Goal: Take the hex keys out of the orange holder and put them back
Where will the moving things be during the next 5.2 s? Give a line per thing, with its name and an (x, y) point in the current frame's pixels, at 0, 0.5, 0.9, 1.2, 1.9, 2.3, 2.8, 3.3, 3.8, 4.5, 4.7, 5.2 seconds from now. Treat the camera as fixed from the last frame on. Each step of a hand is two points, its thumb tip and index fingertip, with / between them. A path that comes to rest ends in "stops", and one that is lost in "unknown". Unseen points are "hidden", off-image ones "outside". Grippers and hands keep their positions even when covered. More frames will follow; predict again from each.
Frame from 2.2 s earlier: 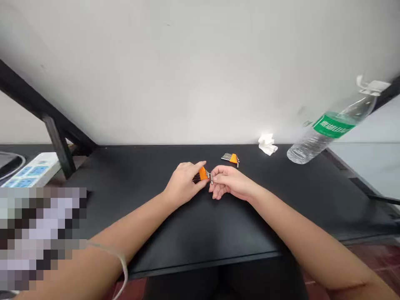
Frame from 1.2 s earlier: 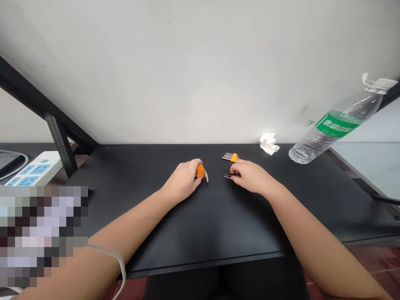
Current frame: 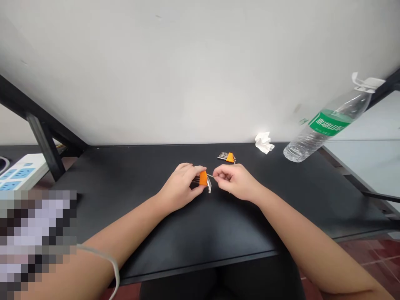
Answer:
orange hex key holder: (203, 178) (206, 184) (204, 179) (204, 181) (201, 186) (202, 185) (203, 188) (203, 183) (202, 182) (204, 181) (204, 183) (208, 189)
thin silver hex key: hidden hidden hidden hidden (226, 176) (216, 180) (211, 184) (208, 180) hidden hidden hidden hidden
thin silver hex key: hidden hidden hidden hidden hidden hidden hidden hidden (223, 174) (213, 177) (213, 178) (214, 181)
left hand: (202, 183)/(205, 170) (205, 187)/(212, 176) (203, 185)/(207, 170) (203, 186)/(205, 173) (199, 190)/(210, 170) (199, 189)/(211, 168) (201, 191)/(215, 174) (203, 189)/(213, 167) (200, 190)/(208, 168) (202, 188)/(207, 175) (203, 189)/(208, 176) (205, 192)/(213, 182)
right hand: (218, 180)/(216, 182) (211, 177)/(219, 182) (215, 170)/(219, 174) (212, 177)/(212, 173) (233, 178)/(236, 180) (226, 189)/(227, 188) (217, 187)/(218, 188) (209, 178)/(210, 178) (225, 173)/(225, 174) (222, 185)/(222, 184) (221, 185)/(221, 184) (211, 181)/(216, 183)

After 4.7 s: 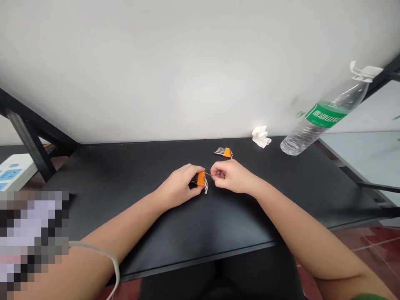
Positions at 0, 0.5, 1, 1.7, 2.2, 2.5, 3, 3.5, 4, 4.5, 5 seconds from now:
orange hex key holder: (201, 179) (205, 186) (202, 182) (184, 162) (181, 156) stops
orange hex key holder: (227, 152) (227, 152) (227, 152) (221, 155) (201, 173) (199, 175) (197, 176) (198, 175) (199, 176) (193, 175) (191, 176)
bunch of silver hex keys: (220, 151) (220, 151) (220, 151) (215, 154) (196, 175) (194, 176) (206, 173) (205, 174) (202, 176) (210, 172) (213, 172)
left hand: (199, 185)/(205, 172) (202, 188)/(209, 178) (202, 185)/(207, 173) (186, 166)/(185, 151) (204, 179)/(202, 170) (200, 179)/(198, 173) (201, 181)/(195, 173) (202, 181)/(197, 173) (202, 182)/(200, 172) (197, 181)/(193, 173) (194, 181)/(193, 172)
right hand: (217, 180)/(217, 180) (208, 177)/(213, 179) (202, 175)/(208, 175) (225, 158)/(226, 158) (209, 176)/(207, 178) (205, 176)/(208, 175) (215, 173)/(213, 173) (213, 172)/(211, 175) (206, 181)/(208, 182) (220, 173)/(220, 176) (222, 164)/(218, 162)

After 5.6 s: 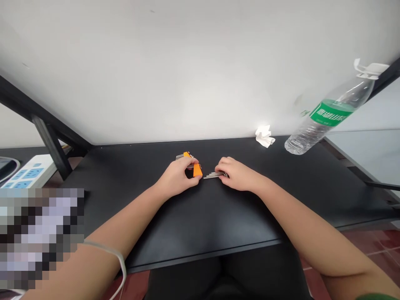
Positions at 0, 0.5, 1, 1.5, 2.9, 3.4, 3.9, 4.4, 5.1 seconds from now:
orange hex key holder: (198, 171) (207, 174) (209, 174) (207, 171) (207, 170) (204, 168) (198, 168) stops
small silver hex key: hidden hidden hidden (211, 165) (211, 164) (211, 162) (221, 164) (222, 164) hidden
left hand: (199, 177)/(199, 166) (210, 177)/(211, 164) (208, 174)/(210, 168) (208, 172)/(212, 164) (207, 172)/(207, 169) (204, 171)/(204, 163) (199, 172)/(196, 164) stops
right hand: (222, 176)/(216, 176) (207, 169)/(210, 174) (212, 173)/(210, 172) (209, 165)/(211, 165) (210, 167)/(212, 164) (212, 161)/(217, 161) (228, 164)/(229, 164) (230, 163)/(230, 166) (224, 174)/(225, 175)

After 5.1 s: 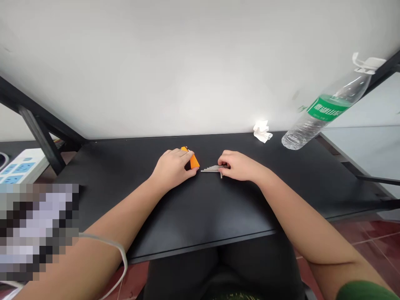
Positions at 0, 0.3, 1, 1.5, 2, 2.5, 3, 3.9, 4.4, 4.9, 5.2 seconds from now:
orange hex key holder: (194, 163) (195, 166) (195, 167) (197, 170) (197, 171) (196, 173) (197, 172) (197, 172) (199, 170) (200, 168) (196, 168)
large silver hex key: (212, 172) (211, 175) (210, 172) (210, 173) (203, 177) (202, 180) (202, 179) (204, 179) hidden hidden hidden
left hand: (195, 167)/(193, 158) (196, 169)/(195, 160) (196, 170)/(196, 161) (199, 173)/(198, 164) (198, 176)/(196, 168) (197, 179)/(196, 171) (197, 177)/(197, 168) (198, 177)/(196, 170) (202, 174)/(203, 164) (203, 174)/(204, 162) (199, 174)/(200, 162)
right hand: (221, 169)/(222, 169) (222, 176)/(224, 178) (221, 173)/(215, 176) (219, 173)/(214, 174) (221, 171)/(222, 174) (222, 171)/(220, 172) (221, 168)/(219, 170) (216, 173)/(213, 178) (203, 174)/(208, 174) (206, 170)/(206, 173) (223, 164)/(221, 167)

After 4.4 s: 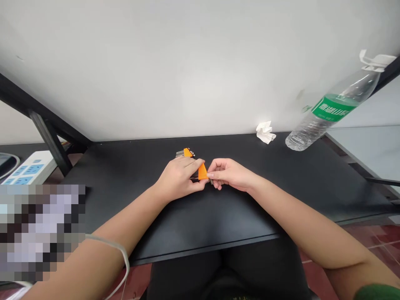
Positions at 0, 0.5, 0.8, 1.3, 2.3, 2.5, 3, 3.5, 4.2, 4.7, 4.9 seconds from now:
silver hex key: hidden hidden (216, 167) (217, 164) (209, 166) (210, 166) (209, 171) hidden hidden hidden hidden
silver hex key: hidden hidden hidden hidden hidden hidden hidden (217, 172) (209, 165) (209, 169) hidden
right hand: (206, 175)/(211, 176) (209, 171)/(209, 175) (226, 165)/(225, 168) (226, 166)/(226, 170) (220, 166)/(217, 170) (219, 165)/(216, 169) (214, 172)/(208, 174) (227, 174)/(227, 176) (218, 165)/(215, 169) (216, 167)/(212, 169) (224, 164)/(221, 165)

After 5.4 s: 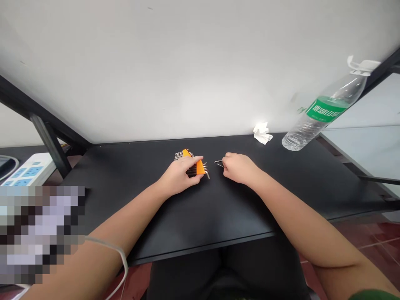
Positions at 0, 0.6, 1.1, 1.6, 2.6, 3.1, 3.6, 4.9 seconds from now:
orange hex key holder: (200, 168) (202, 170) (205, 174) (207, 174) (201, 170) (201, 169) (203, 170) (204, 172)
thin silver hex key: (219, 165) (210, 163) (211, 169) (210, 170) hidden hidden hidden hidden
thin silver hex key: hidden hidden hidden hidden (218, 162) (217, 159) (209, 165) (209, 166)
left hand: (201, 175)/(204, 159) (202, 176)/(205, 161) (205, 178)/(209, 165) (207, 179)/(212, 165) (201, 177)/(204, 161) (201, 175)/(204, 162) (204, 176)/(206, 162) (204, 177)/(209, 164)
right hand: (230, 167)/(229, 170) (218, 163)/(214, 167) (217, 170)/(213, 176) (211, 169)/(214, 169) (225, 160)/(225, 166) (224, 162)/(223, 165) (217, 166)/(215, 171) (221, 167)/(217, 172)

